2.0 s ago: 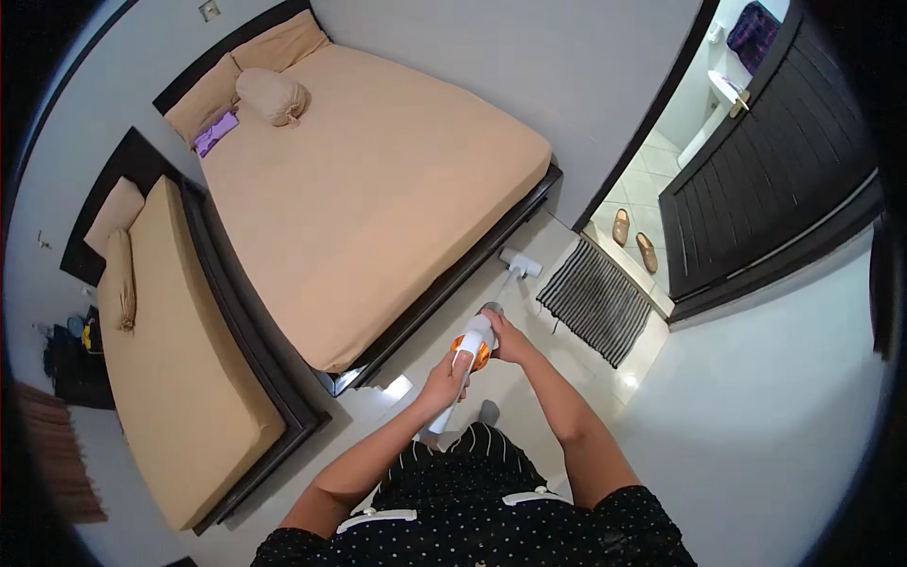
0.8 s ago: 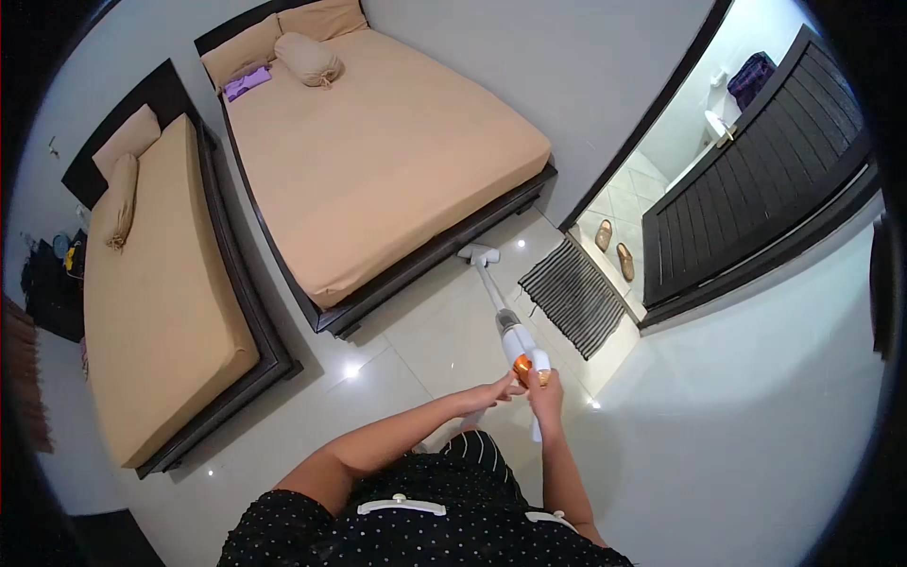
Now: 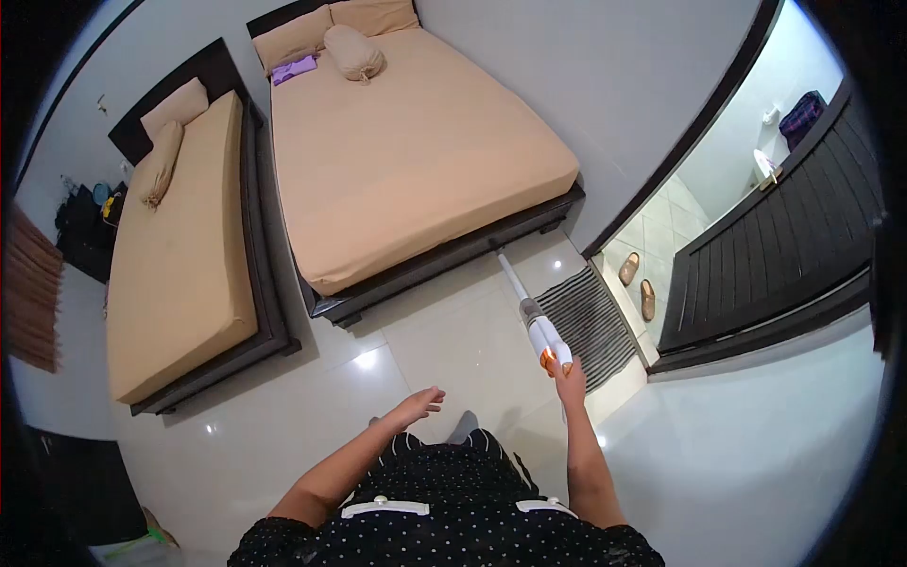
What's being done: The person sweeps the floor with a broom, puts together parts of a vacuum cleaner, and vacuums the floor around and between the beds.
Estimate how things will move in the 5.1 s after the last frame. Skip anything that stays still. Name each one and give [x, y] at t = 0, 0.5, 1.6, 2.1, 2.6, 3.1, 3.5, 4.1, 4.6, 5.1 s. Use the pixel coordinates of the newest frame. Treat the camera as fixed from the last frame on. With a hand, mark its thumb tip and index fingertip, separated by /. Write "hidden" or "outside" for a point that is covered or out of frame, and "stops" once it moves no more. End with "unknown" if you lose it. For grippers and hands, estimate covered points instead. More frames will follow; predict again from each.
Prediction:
white and orange stick vacuum cleaner: [540, 327] [574, 341] [530, 323] [448, 365] [363, 365] [327, 377] [283, 408] [366, 333] [432, 296] [311, 325]
left hand: [437, 386]/[444, 393] [477, 383]/[479, 388] [449, 391]/[452, 394] [373, 421]/[381, 422] [348, 405]/[376, 414] [292, 413]/[304, 424] [241, 445]/[253, 456] [314, 351]/[324, 369] [393, 306]/[398, 326] [256, 327]/[259, 338]
right hand: [556, 360]/[568, 365] [607, 361]/[614, 361] [558, 335]/[566, 334] [473, 386]/[486, 380] [358, 388]/[373, 378] [361, 396]/[360, 354] [311, 422]/[301, 380] [387, 360]/[385, 321] [435, 327]/[448, 289] [325, 348]/[339, 319]

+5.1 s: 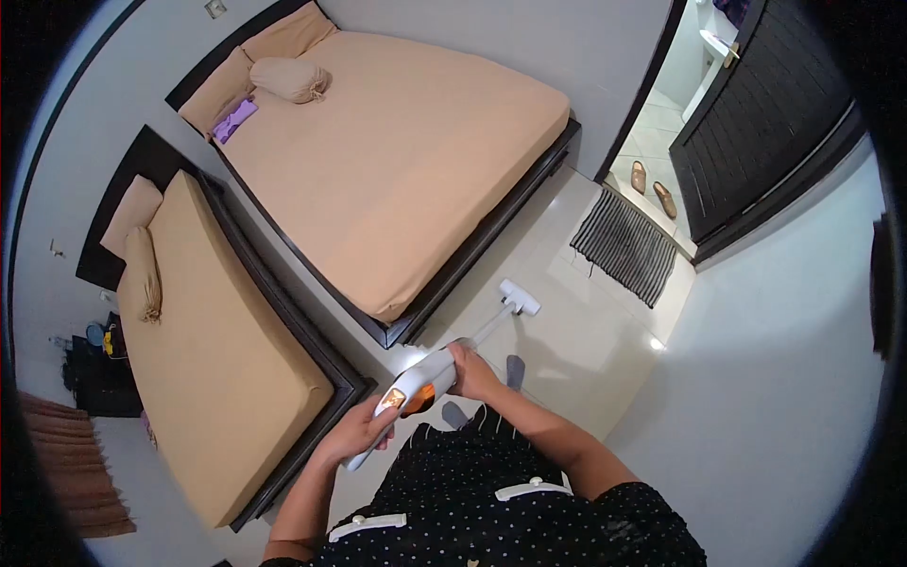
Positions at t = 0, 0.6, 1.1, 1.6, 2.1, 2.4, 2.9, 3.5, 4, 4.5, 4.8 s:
white and orange stick vacuum cleaner: [435, 371] [508, 316] [627, 206] [636, 192] [609, 227] [602, 230] [650, 204] [662, 209] [633, 248] [662, 236] [688, 215]
left hand: [397, 408]/[399, 416] [483, 356]/[480, 359] [634, 220]/[626, 228] [649, 195]/[641, 205] [619, 228]/[609, 244] [608, 237]/[598, 251] [662, 207]/[655, 218] [677, 209]/[669, 220] [645, 251]/[635, 265] [672, 241]/[664, 253] [700, 217]/[695, 228]
right hand: [446, 383]/[449, 349] [512, 337]/[516, 295] [622, 236]/[622, 201] [628, 225]/[628, 193] [598, 262]/[600, 225] [593, 263]/[598, 226] [642, 235]/[642, 201] [651, 239]/[650, 208] [620, 278]/[624, 242] [647, 265]/[653, 230] [678, 243]/[677, 213]

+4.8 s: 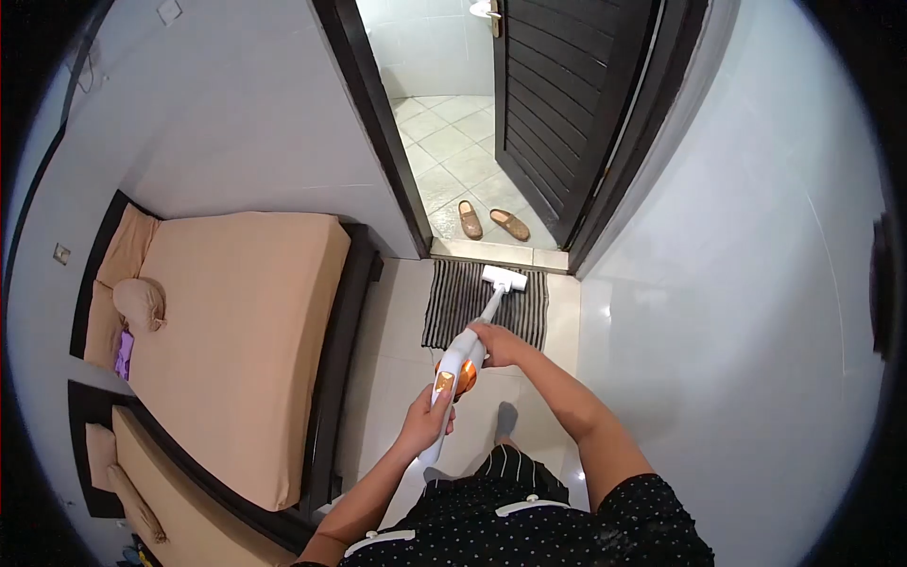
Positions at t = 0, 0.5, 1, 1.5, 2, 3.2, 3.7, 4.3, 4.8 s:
white and orange stick vacuum cleaner: [465, 350] [459, 379] [417, 465] [476, 413] [532, 333] [504, 401] [493, 438] [492, 490] [521, 469]
left hand: [448, 391]/[452, 399] [440, 421]/[444, 426] [388, 515]/[394, 517] [453, 462]/[457, 465] unknown
right hand: [484, 365]/[468, 330] [477, 391]/[464, 354] [438, 466]/[429, 432] [488, 418]/[480, 382] [547, 349]/[536, 313] [517, 406]/[511, 373] [506, 440]/[502, 408] [500, 490]/[507, 459] [520, 473]/[534, 440]

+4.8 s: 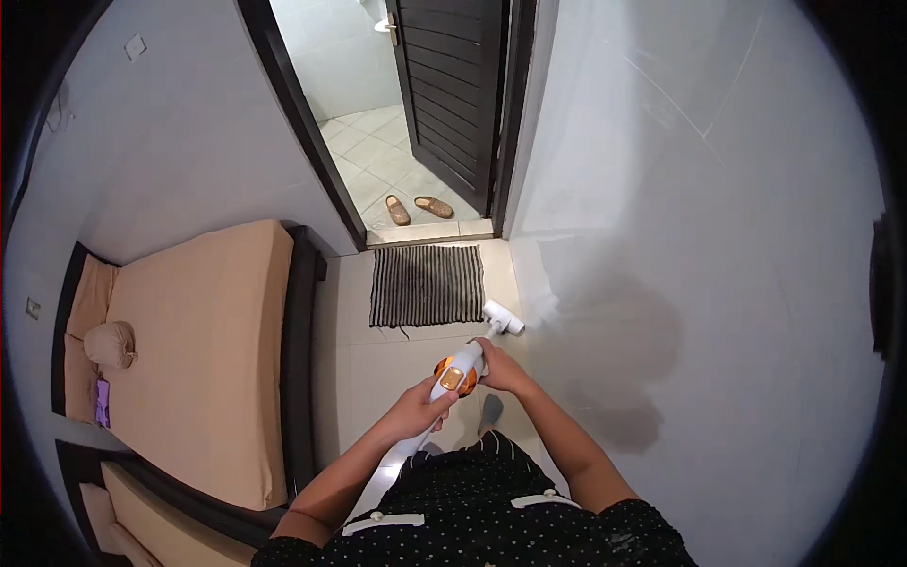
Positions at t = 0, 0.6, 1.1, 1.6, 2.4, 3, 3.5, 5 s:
white and orange stick vacuum cleaner: [466, 357] [469, 292] [480, 260] [481, 338] [507, 473] [516, 545] [506, 563] [501, 548]
left hand: [457, 393]/[455, 392] [465, 312]/[459, 317] [485, 284]/[480, 285] [485, 390]/[481, 374] [518, 535]/[521, 499] outside/[408, 554] [383, 551]/[382, 537] outside
right hand: [476, 379]/[478, 341] [475, 319]/[478, 281] [484, 285]/[484, 251] [494, 361]/[497, 340] [512, 484]/[534, 467] [531, 555]/[550, 544] outside/[548, 565] [516, 554]/[531, 537]

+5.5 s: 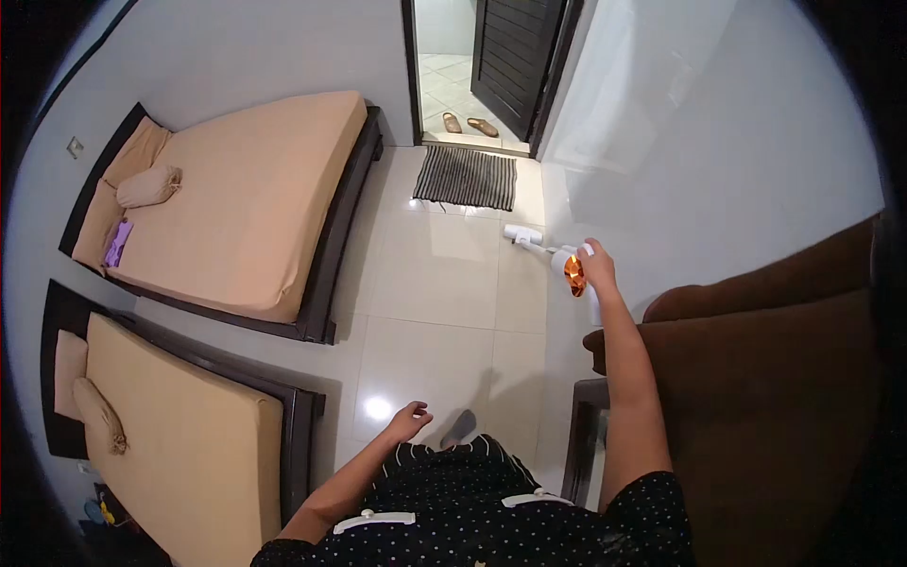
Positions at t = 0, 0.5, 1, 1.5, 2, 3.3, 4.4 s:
white and orange stick vacuum cleaner: [565, 261] [538, 341] [491, 403] [501, 279] [503, 214] [445, 354] [441, 209]
left hand: [432, 417]/[424, 407] [391, 433]/[388, 420] [368, 443]/[371, 433] [144, 477]/[206, 521] [53, 306]/[37, 341] [311, 435]/[307, 432] [347, 413]/[340, 411]
right hand: [580, 250]/[588, 240] [567, 329]/[576, 314] [525, 396]/[538, 375] [526, 263]/[532, 249] [518, 197]/[524, 188] [471, 347]/[480, 325] [451, 181]/[457, 176]

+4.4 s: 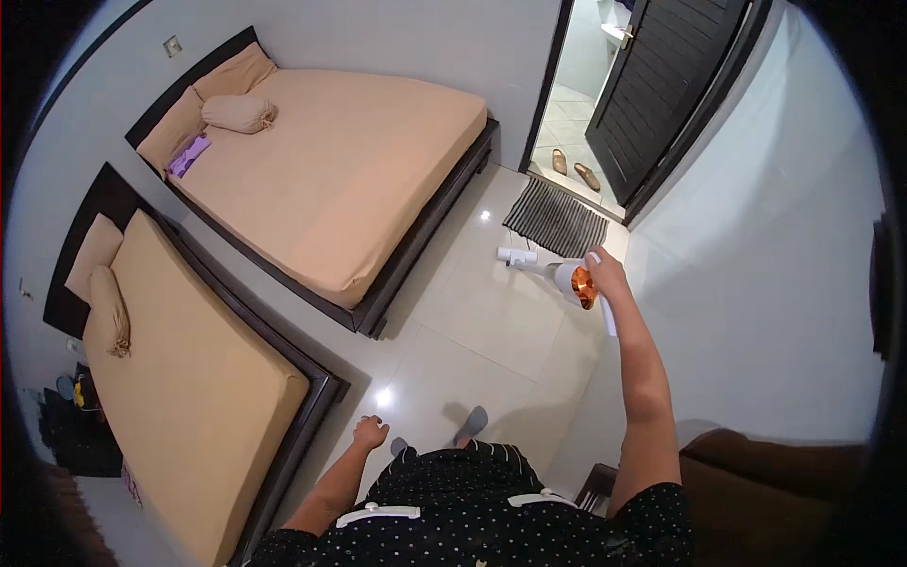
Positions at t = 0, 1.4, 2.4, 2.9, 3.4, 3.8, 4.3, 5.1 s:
white and orange stick vacuum cleaner: [567, 278] [522, 288] [484, 249] [464, 357] [482, 302] [490, 215] [466, 205] [347, 380]
left hand: [387, 427]/[379, 421] [357, 415]/[351, 411] [354, 425]/[347, 421] [318, 452]/[314, 448] [330, 443]/[326, 438] [352, 426]/[345, 423] [368, 431]/[362, 428] [314, 427]/[342, 433]
right hand: [588, 256]/[592, 251] [546, 272]/[549, 259] [499, 229]/[503, 218] [490, 340]/[498, 321] [511, 282]/[520, 268] [506, 193]/[513, 188] [475, 184]/[481, 177] [332, 378]/[352, 353]

